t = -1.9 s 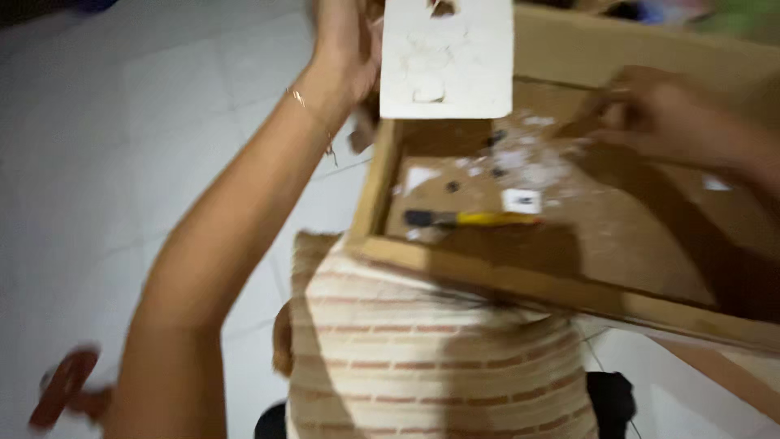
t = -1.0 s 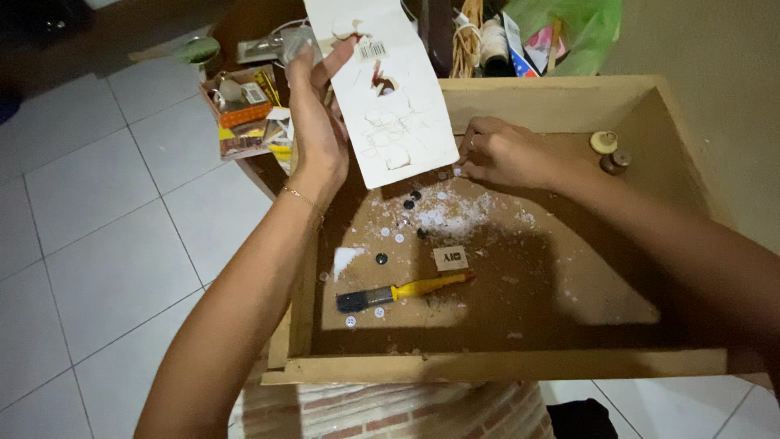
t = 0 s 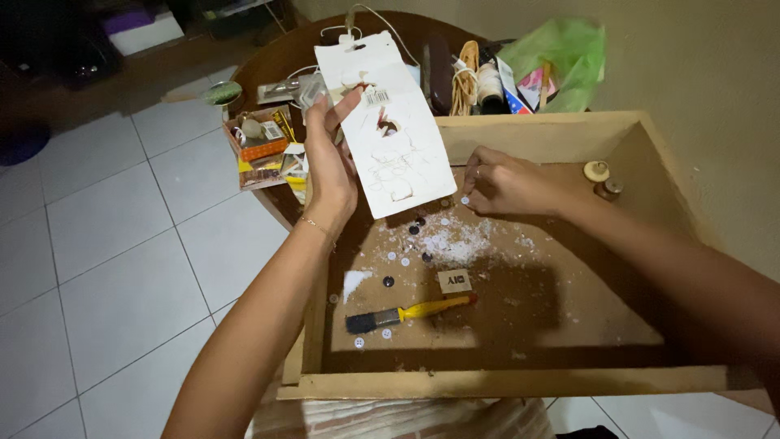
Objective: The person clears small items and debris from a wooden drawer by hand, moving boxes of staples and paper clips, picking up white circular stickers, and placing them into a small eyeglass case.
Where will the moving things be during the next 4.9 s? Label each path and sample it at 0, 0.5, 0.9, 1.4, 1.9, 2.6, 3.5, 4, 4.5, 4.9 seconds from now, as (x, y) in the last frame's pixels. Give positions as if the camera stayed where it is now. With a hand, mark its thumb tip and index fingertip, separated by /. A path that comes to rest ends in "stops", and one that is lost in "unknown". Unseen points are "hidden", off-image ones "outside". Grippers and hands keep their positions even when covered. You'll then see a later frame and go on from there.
white cardboard blister pack: (386, 126) (395, 130) (394, 133) (399, 138) (363, 120) (365, 122) (409, 146) (393, 129) (369, 128) (371, 127)
small white button: (464, 200) (422, 123) (412, 121) hidden hidden hidden hidden hidden hidden hidden
left hand: (319, 99)/(360, 92) (324, 100)/(369, 99) (318, 104)/(368, 102) (322, 104)/(351, 98) (299, 105)/(323, 91) (299, 103)/(329, 91) (342, 107)/(381, 112) (326, 95)/(353, 93) (302, 105)/(336, 96) (301, 105)/(333, 95)
right hand: (473, 206)/(469, 190) (426, 131)/(426, 102) (418, 135)/(411, 115) (427, 149)/(416, 124) (474, 223)/(470, 214) (453, 224)/(449, 210) (428, 131)/(429, 114) (478, 145)/(475, 135) (451, 203)/(446, 186) (455, 204)/(454, 192)

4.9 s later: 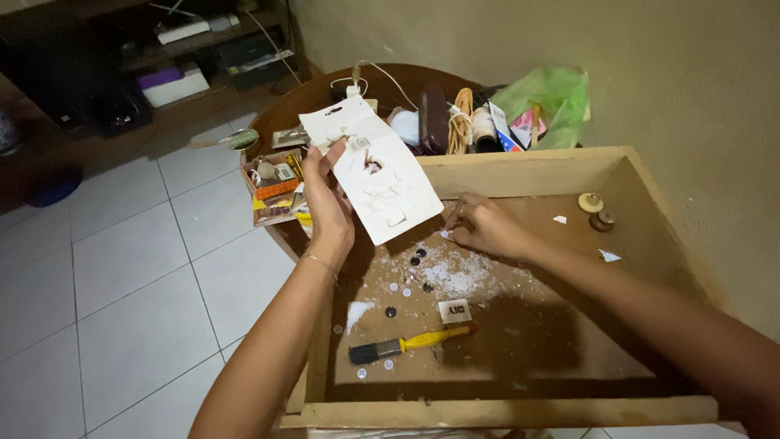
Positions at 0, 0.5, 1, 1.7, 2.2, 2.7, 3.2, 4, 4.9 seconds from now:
white cardboard blister pack: (374, 168) (386, 175) (395, 174) (367, 168) (365, 169) (370, 170) (378, 168) (416, 187) (415, 185)
small white button: (445, 234) (434, 161) (403, 161) hidden hidden hidden hidden hidden hidden
small white button: hidden hidden hidden hidden (430, 272) (435, 268) (439, 240) (417, 188) hidden
left hand: (311, 152)/(340, 142) (324, 151)/(360, 146) (326, 149)/(369, 146) (310, 148)/(346, 140) (306, 150)/(333, 142) (309, 151)/(341, 142) (318, 146)/(355, 141) (353, 148)/(399, 156) (346, 145)/(398, 153)
right hand: (455, 237)/(454, 226) (445, 166)/(444, 152) (417, 164)/(404, 152) (428, 230)/(427, 218) (438, 275)/(431, 263) (433, 263)/(431, 254) (453, 243)/(445, 238) (432, 195)/(424, 185) (432, 188)/(418, 185)

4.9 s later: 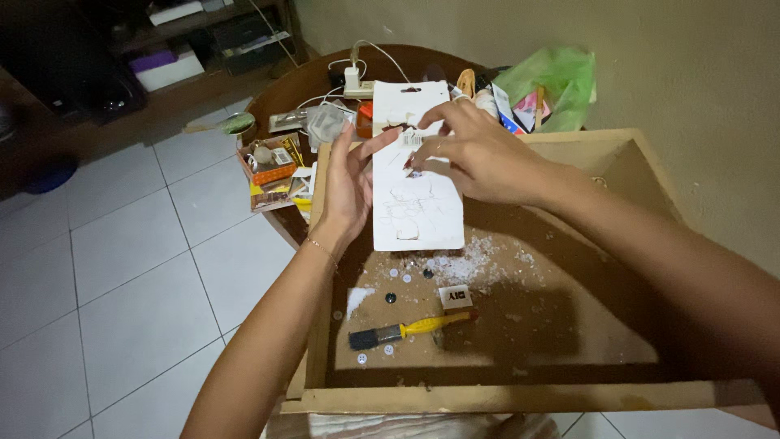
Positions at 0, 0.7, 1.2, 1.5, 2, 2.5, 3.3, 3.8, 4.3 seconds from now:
white cardboard blister pack: (416, 169) (416, 165) (364, 136) (364, 140) (368, 140) (367, 142) (413, 172) (411, 169) (405, 166)
small white button: (407, 279) (407, 279) (407, 279) (407, 279) (407, 279) (405, 277) (409, 163) hidden hidden
left hand: (344, 128)/(398, 136) (350, 129)/(394, 141) (308, 133)/(318, 116) (313, 134)/(323, 118) (310, 133)/(327, 117) (311, 133)/(328, 117) (338, 128)/(394, 135) (334, 128)/(393, 132) (330, 130)/(381, 134)
right hand: (433, 172)/(419, 169) (449, 168)/(435, 155) (457, 244)/(451, 233) (427, 251)/(415, 236) (417, 278)/(406, 262) (412, 282)/(407, 271) (421, 165)/(415, 151) (442, 174)/(416, 169) (444, 197)/(422, 192)

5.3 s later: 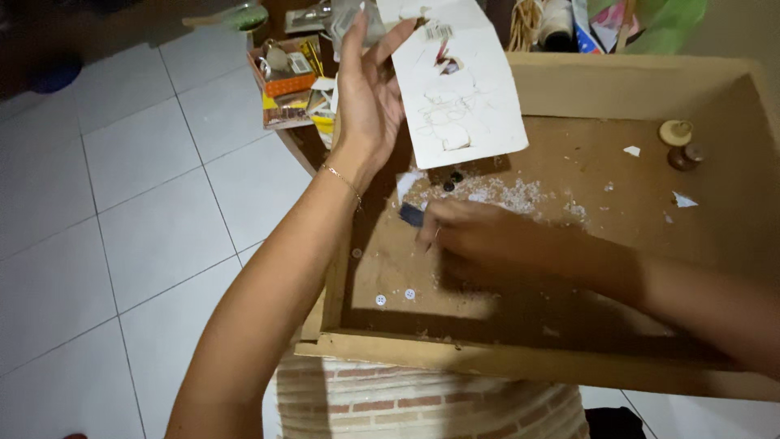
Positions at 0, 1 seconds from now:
small white button: (409, 294) (440, 227)
left hand: (353, 26)/(407, 24) (349, 10)/(412, 9)
right hand: (444, 254)/(426, 235) (448, 239)/(445, 224)

